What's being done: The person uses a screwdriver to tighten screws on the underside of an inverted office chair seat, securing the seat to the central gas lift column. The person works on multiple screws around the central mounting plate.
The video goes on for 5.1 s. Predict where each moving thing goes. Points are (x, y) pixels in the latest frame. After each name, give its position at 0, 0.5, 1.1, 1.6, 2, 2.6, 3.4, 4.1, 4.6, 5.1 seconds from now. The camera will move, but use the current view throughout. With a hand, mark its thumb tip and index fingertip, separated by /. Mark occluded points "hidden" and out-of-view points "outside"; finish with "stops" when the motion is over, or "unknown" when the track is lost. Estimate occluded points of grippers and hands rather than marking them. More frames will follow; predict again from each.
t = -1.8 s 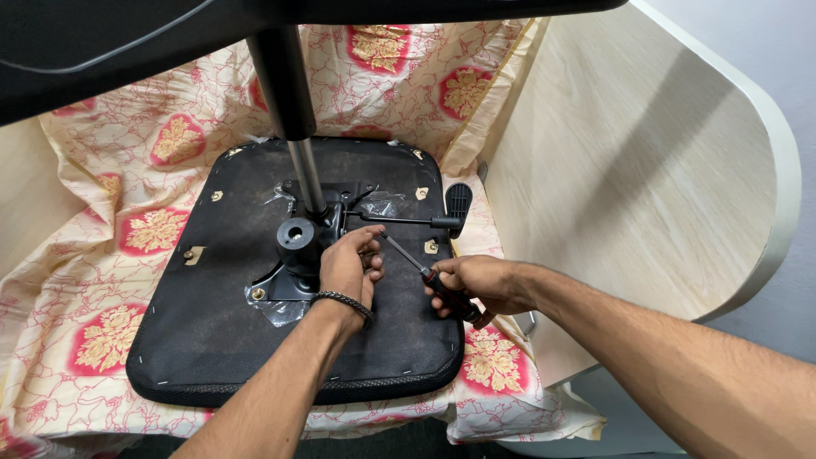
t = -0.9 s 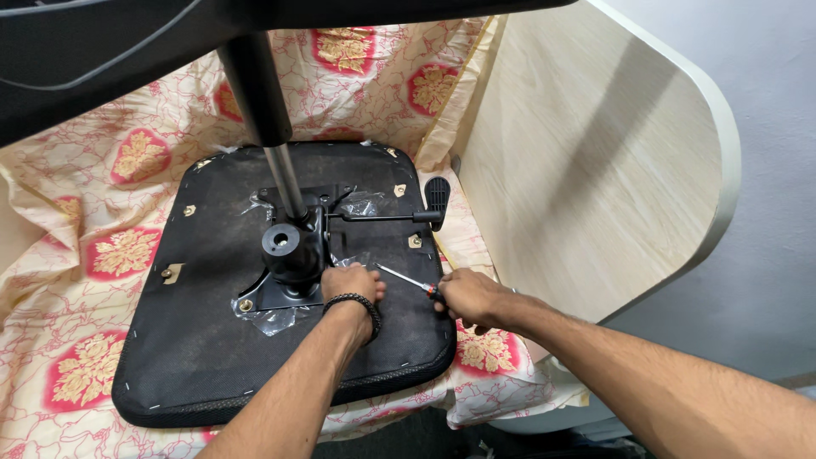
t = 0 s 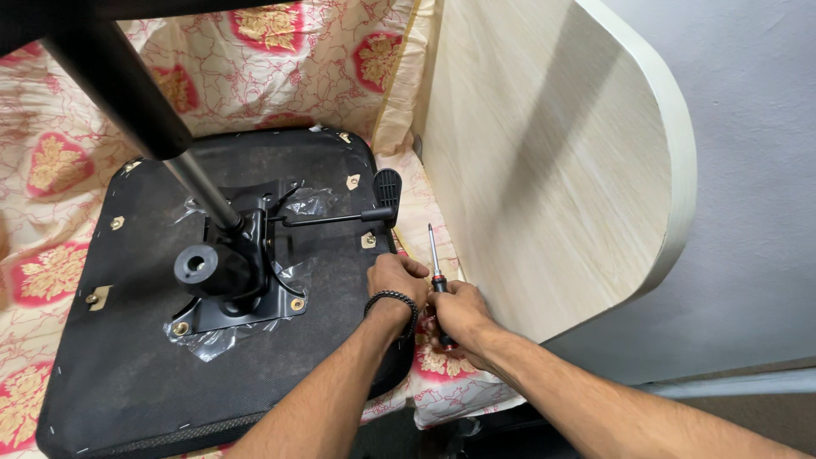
screwdriver with black and red handle: (440, 286) (450, 288) (427, 287) (401, 309) (417, 303) (442, 288) (345, 316) (269, 322) (260, 316) (262, 317)
black five-legged chair base: (64, 13) (64, 13) (64, 13) (64, 13) (64, 13) (64, 13) (64, 13) (64, 13) outside outside
left hand: (422, 286)/(424, 275) (404, 267)/(417, 263) (330, 306)/(318, 302) (309, 308)/(297, 296) (347, 305)/(344, 300) (407, 289)/(408, 284) (294, 306)/(298, 298) (207, 313)/(192, 302) outside outside
right hand: (430, 297)/(427, 303) (441, 304)/(450, 301) (431, 309)/(447, 285) (409, 340)/(419, 311) (419, 331)/(433, 305) (441, 317)/(459, 297) (363, 338)/(368, 310) (290, 341)/(294, 311) (283, 339)/(288, 306) (280, 341)/(286, 310)

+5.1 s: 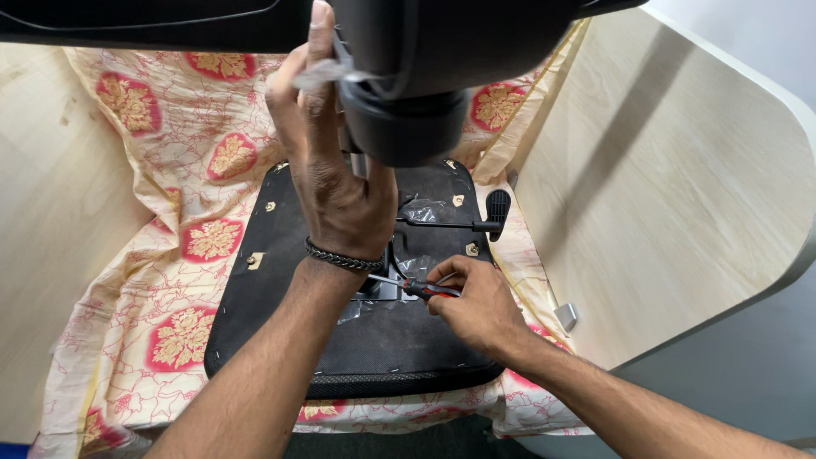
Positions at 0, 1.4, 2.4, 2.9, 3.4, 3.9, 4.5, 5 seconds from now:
screwdriver with black and red handle: (418, 287) (400, 277) (328, 254) (324, 264) (329, 256) (333, 248) (326, 249) (325, 264)
black five-legged chair base: (370, 26) (349, 22) stops
left hand: (389, 116)/(349, 65) (309, 300)/(310, 279) (315, 289)/(317, 288) (318, 292)/(319, 294) (322, 299)/(323, 289) (316, 291)/(328, 286) (325, 297)/(320, 294) (328, 297)/(320, 298)
right hand: (436, 307)/(435, 285) (409, 286)/(409, 273) (337, 254)/(347, 249) (334, 258)/(337, 240) (309, 246)/(311, 243) (316, 234)/(340, 241) (341, 229)/(347, 234) (328, 250)/(349, 252)

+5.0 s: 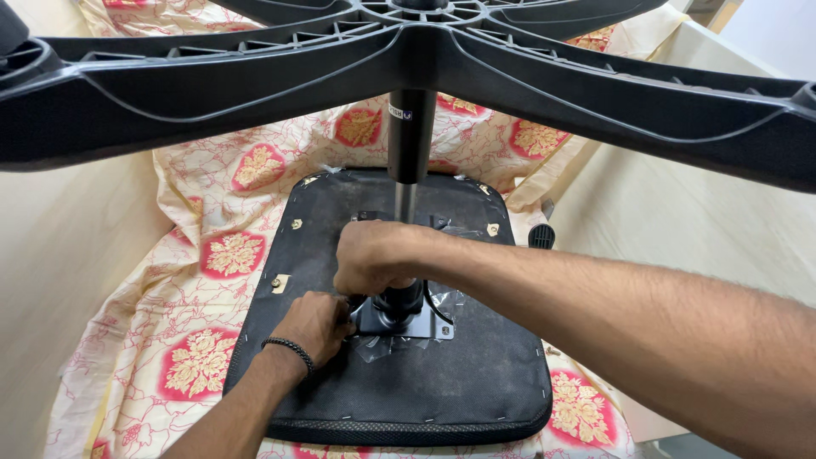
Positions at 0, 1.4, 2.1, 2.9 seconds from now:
screwdriver with black and red handle: (354, 298) (340, 306) (356, 297) (358, 275)
left hand: (350, 326)/(341, 326) (355, 326)/(340, 322) (340, 322)/(352, 313) (371, 294)/(362, 281)
right hand: (359, 284)/(381, 286) (357, 294)/(341, 292) (356, 285)/(384, 279) (345, 257)/(391, 269)

